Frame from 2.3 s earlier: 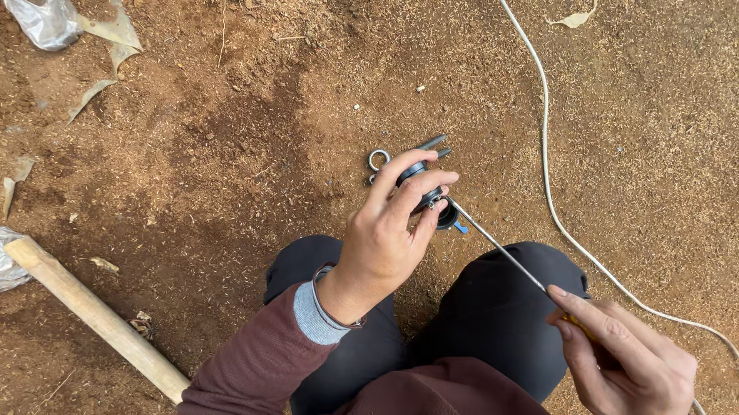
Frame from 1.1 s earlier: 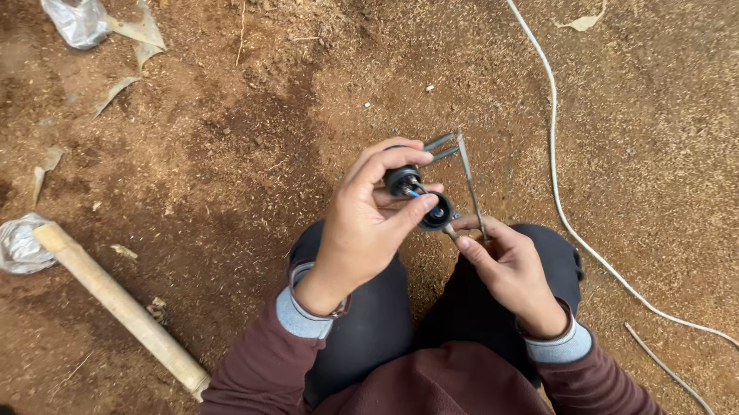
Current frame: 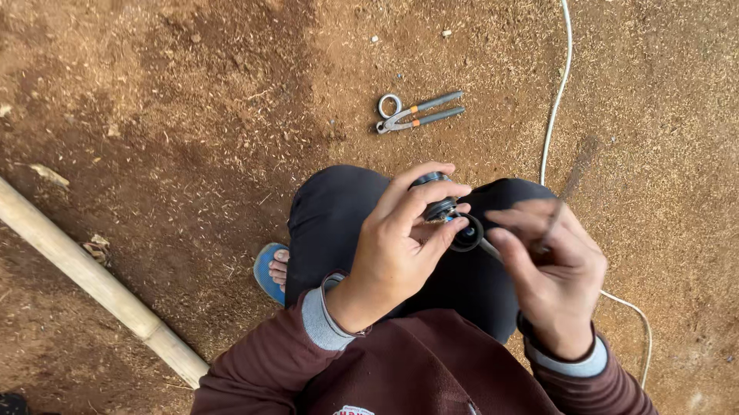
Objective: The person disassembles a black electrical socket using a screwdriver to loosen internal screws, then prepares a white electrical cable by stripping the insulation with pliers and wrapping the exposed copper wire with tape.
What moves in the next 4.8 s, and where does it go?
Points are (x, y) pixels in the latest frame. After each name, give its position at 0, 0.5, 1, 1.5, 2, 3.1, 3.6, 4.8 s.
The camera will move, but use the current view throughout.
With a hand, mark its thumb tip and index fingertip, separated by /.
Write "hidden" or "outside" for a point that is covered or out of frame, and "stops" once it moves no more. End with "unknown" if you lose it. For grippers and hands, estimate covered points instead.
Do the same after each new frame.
black lamp socket body: (433, 196) (415, 201) (416, 202) (409, 197) (407, 201) (405, 191) stops
black socket cap: (465, 233) (454, 234) (444, 235) hidden hidden (434, 206) (431, 201) (434, 209)
orange-handled screwdriver: (558, 212) (490, 180) (507, 177) (493, 164) (489, 153) (513, 279) (508, 280) (514, 286)
left hand: (462, 221)/(463, 187) (444, 226)/(442, 186) (427, 227)/(434, 181) (416, 229)/(428, 185) (425, 225)/(424, 187) (426, 213)/(412, 155) (420, 209)/(411, 154) (419, 213)/(412, 157)
right hand: (496, 236)/(501, 220) (449, 216)/(454, 207) (452, 213)/(459, 209) (442, 207)/(448, 206) (435, 211)/(444, 204) (539, 308)/(539, 280) (527, 308)/(530, 284) (541, 316)/(525, 292)

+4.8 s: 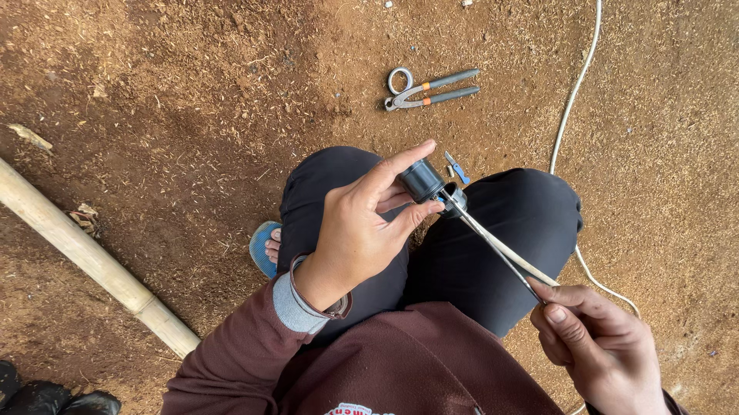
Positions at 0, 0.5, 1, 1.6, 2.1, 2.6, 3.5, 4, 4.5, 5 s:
black lamp socket body: (421, 181) (423, 185) (422, 193) (422, 194) (422, 193) (425, 184) (422, 191) (428, 189) (425, 198) (426, 198)
black socket cap: (453, 201) (466, 199) (459, 206) (461, 207) (459, 205) (465, 194) (459, 202) (468, 195) (462, 206) (462, 208)
orange-handled screwdriver: (525, 284) (536, 280) (532, 289) (537, 280) (528, 290) (544, 259) (535, 285) (552, 259) (538, 279) (535, 291)
short white cable: (510, 254) (521, 257) (524, 262) (525, 257) (524, 253) (529, 246) (527, 248) (534, 247) (533, 254) (537, 256)
left hand: (436, 203)/(433, 141) (446, 208)/(432, 142) (441, 221)/(436, 155) (436, 217)/(439, 155) (437, 218)/(438, 155) (443, 208)/(434, 143) (439, 216)/(436, 152) (445, 211)/(437, 147) (442, 222)/(438, 158) (441, 221)/(439, 158)
right hand: (553, 316)/(536, 290) (548, 311)/(556, 282) (562, 328)/(553, 301) (559, 314)/(565, 307) (562, 326)/(550, 313) (554, 311)/(563, 281) (569, 314)/(557, 309) (548, 304)/(561, 292) (544, 324)/(553, 310) (553, 329)/(551, 316)

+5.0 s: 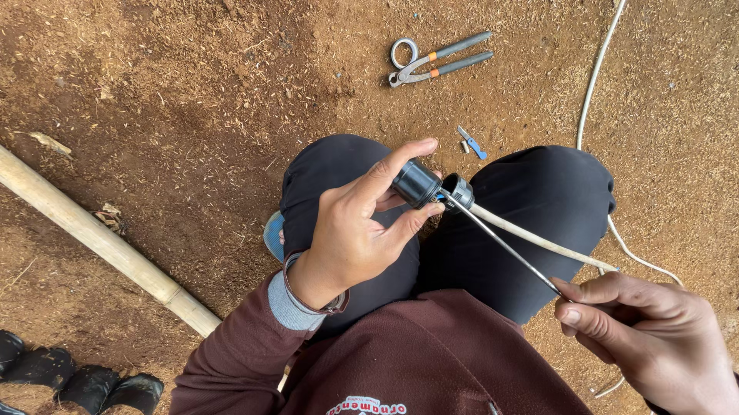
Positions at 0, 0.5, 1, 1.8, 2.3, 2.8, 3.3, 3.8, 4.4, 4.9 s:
black lamp socket body: (417, 183) (419, 183) (444, 173) (620, 129) (730, 114) (732, 200) (702, 186) (682, 177) (706, 188) (684, 189)
black socket cap: (457, 193) (457, 195) (493, 195) (654, 198) (698, 171) outside (710, 185) (720, 193) outside (697, 185)
orange-handled screwdriver: (544, 279) (544, 277) (583, 294) outside stops
short white cable: (542, 242) (538, 241) (569, 245) (723, 314) (726, 206) outside outside outside outside outside
left hand: (436, 207)/(427, 139) (438, 206)/(430, 139) (461, 201)/(462, 129) (638, 199)/(641, 67) (733, 200)/outside (693, 280)/outside (692, 236)/(724, 122) (686, 228)/(691, 117) (691, 235)/(730, 151) (664, 233)/(715, 153)
right hand: (572, 314)/(571, 300) (578, 305)/(565, 296) (555, 293)/(543, 288) (538, 138)/(542, 102) (694, 223)/(712, 123) (713, 220)/outside (678, 219)/outside (677, 218)/outside (694, 210)/outside (664, 218)/outside

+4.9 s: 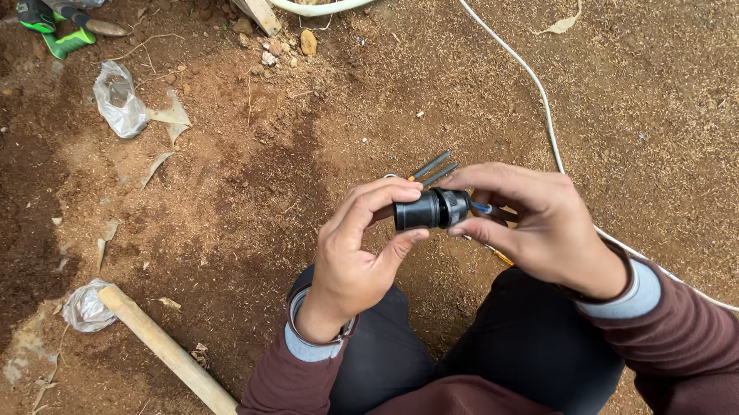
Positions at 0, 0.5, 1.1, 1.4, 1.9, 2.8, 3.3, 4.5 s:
black lamp socket body: (417, 211) (430, 236) (434, 257) (431, 262) (429, 236) (427, 231) (427, 234) (421, 221)
black socket cap: (453, 207) (471, 228) (495, 258) (497, 264) (498, 237) (489, 220) (500, 229) (459, 219)
short white cable: (506, 216) (584, 192) (581, 180) (589, 184) (636, 220) (542, 222) (631, 208) (580, 192)
left hand: (429, 235)/(413, 192) (438, 258)/(419, 240) (432, 267)/(422, 281) (426, 273)/(415, 287) (441, 259)/(411, 238) (436, 271)/(407, 224) (432, 269)/(407, 233) (437, 246)/(419, 205)
right hand: (456, 230)/(449, 181) (479, 251)/(482, 206) (501, 265)/(518, 249) (499, 275)/(526, 262) (502, 264)/(524, 218) (499, 242)/(509, 191) (505, 252)/(521, 206) (461, 242)/(465, 194)

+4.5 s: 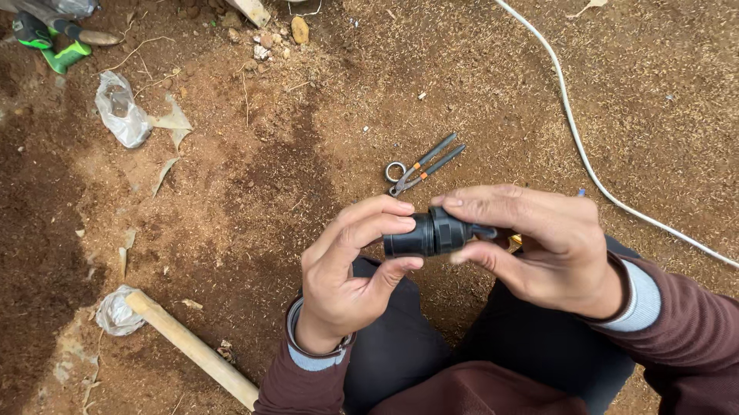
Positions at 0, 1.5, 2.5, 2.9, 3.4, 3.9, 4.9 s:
black lamp socket body: (408, 235) (416, 231) (394, 259) (396, 252) (405, 254) (398, 243) (288, 208)
black socket cap: (449, 229) (453, 223) (445, 234) (445, 232) (449, 243) (440, 236) (321, 204)
short white cable: (580, 197) (499, 247) hidden hidden (460, 298) (457, 325) (531, 194)
left hand: (426, 261)/(404, 219) (432, 253)/(411, 215) (417, 281)/(401, 239) (420, 279)/(399, 231) (430, 283)/(409, 229) (425, 274)/(403, 214) (291, 231)/(283, 186)
right hand: (454, 252)/(454, 204) (460, 255)/(464, 201) (454, 234)/(416, 222) (445, 250)/(427, 205) (445, 272)/(439, 215) (424, 259)/(433, 207) (495, 197)/(432, 191)

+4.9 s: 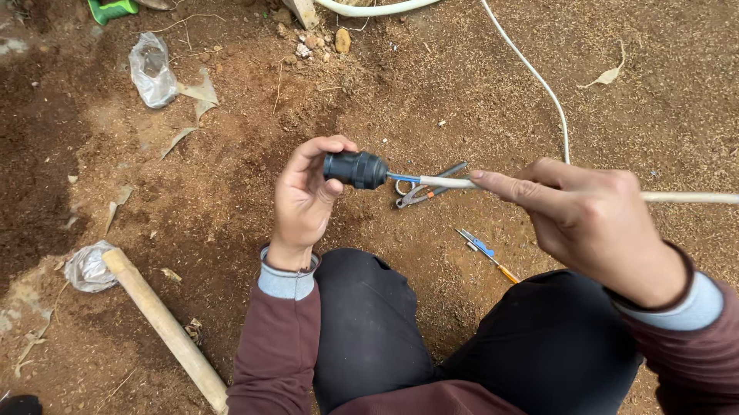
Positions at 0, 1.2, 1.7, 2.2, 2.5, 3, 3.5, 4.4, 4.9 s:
black lamp socket body: (341, 167) (475, 222) (432, 246) hidden hidden hidden (580, 166) (525, 190) hidden
black socket cap: (371, 171) (474, 210) (432, 240) hidden hidden hidden (580, 166) (526, 188) hidden
short white cable: (566, 190) (525, 7) (450, 123) (530, 138) (577, 137) (581, 120) (585, 106) (530, 126) (508, 90)
small blue knife: (479, 244) (479, 244) (479, 244) (479, 244) (479, 244) (479, 244) (479, 244) (499, 213) (553, 139)
left hand: (340, 187)/(339, 148) (463, 210)/(468, 151) (461, 79)/(473, 35) (528, 150)/(521, 133) (565, 147)/(551, 143) outside (595, 93)/(586, 94) (535, 104)/(538, 100) (507, 110)/(509, 108)
right hand: (530, 192)/(478, 175) (510, 164)/(502, 155) (456, 230)/(443, 220) (559, 127)/(571, 111) (604, 123)/(618, 105) outside (631, 154)/(635, 148) (523, 189)/(527, 180) (620, 89)/(623, 74)

